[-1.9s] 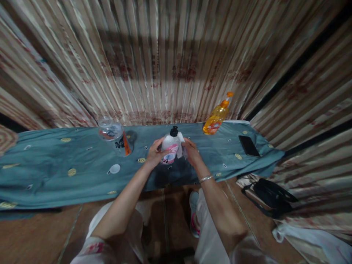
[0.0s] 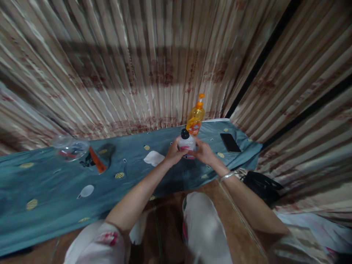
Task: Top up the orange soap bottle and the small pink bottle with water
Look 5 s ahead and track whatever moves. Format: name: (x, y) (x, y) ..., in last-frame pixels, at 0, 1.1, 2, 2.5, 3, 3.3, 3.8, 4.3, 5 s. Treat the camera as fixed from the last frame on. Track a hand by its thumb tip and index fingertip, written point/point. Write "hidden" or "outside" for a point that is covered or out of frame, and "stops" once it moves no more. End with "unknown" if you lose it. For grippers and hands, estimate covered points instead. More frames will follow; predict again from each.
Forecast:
small pink-labelled bottle with black pump: (187, 145) (198, 127) (188, 135) stops
white tissue: (154, 158) (154, 158) (149, 160) (144, 159) (138, 165) stops
clear plastic water bottle: (84, 154) (84, 154) (84, 154) (91, 154) (75, 158) (65, 163) (97, 159) (109, 159) (114, 158)
white bottle cap: (87, 191) (87, 191) (87, 191) (87, 191) (87, 191) (92, 176) (102, 144) (87, 145) (96, 144)
left hand: (187, 151)/(185, 137) (200, 137)/(194, 125) (94, 173)/(77, 166) (105, 160)/(75, 155) (91, 162)/(71, 160) (82, 167)/(58, 166) (104, 171)/(91, 161) (114, 171)/(103, 159) (117, 172)/(105, 158)
right hand: (186, 151)/(186, 139) (195, 134)/(199, 130) (152, 164)/(154, 152) (153, 160)/(149, 159) (122, 174)/(120, 166) (89, 201)/(87, 194) (99, 149)/(110, 137) (87, 149)/(94, 136) (92, 153)/(104, 146)

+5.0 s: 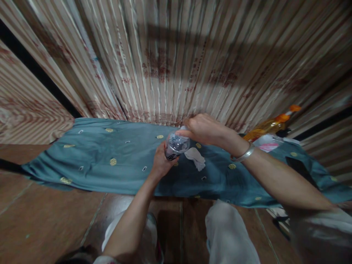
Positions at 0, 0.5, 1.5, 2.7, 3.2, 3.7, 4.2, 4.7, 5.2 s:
white tissue: (195, 158) (195, 158) (191, 153) (189, 154) (192, 141) (189, 143) (187, 135) (191, 138) (189, 147)
white bottle cap: (185, 129) (185, 131) (178, 126) (179, 124) (177, 123) (175, 124) (174, 124) (178, 127) (173, 126)
left hand: (177, 158)/(169, 142) (177, 157)/(169, 141) (179, 157)/(166, 138) (184, 156)/(172, 138) (184, 157)/(170, 139) (183, 156)/(173, 145) (184, 156)/(171, 142) (188, 159)/(169, 140) (184, 159)/(170, 140)
right hand: (176, 136)/(184, 132) (183, 137)/(181, 130) (194, 157)/(190, 153) (185, 136)/(177, 143) (191, 140)/(185, 136) (190, 141)/(185, 134) (187, 138)/(183, 131) (189, 147)/(189, 134) (187, 154)/(189, 140)

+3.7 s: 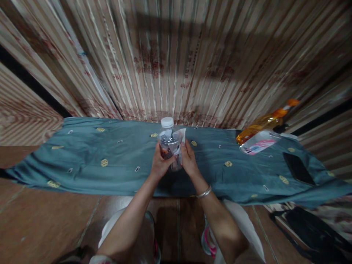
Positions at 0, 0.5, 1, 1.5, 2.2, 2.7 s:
white tissue: (180, 142) (177, 134) (181, 137) (181, 147) (185, 153) (181, 172)
clear plastic water bottle: (171, 144) (169, 143) (171, 145) (170, 143) (166, 147) (157, 139)
white bottle cap: (167, 122) (166, 122) (171, 125) (165, 124) (147, 120) (147, 117)
left hand: (176, 155)/(167, 144) (177, 156)/(164, 141) (181, 158)/(162, 139) (178, 158)/(163, 139) (171, 153)/(159, 143) (168, 150)/(151, 136)
right hand: (182, 140)/(178, 132) (179, 137)/(175, 129) (180, 147)/(181, 132) (179, 154)/(181, 139) (185, 152)/(179, 154) (182, 164)/(180, 163)

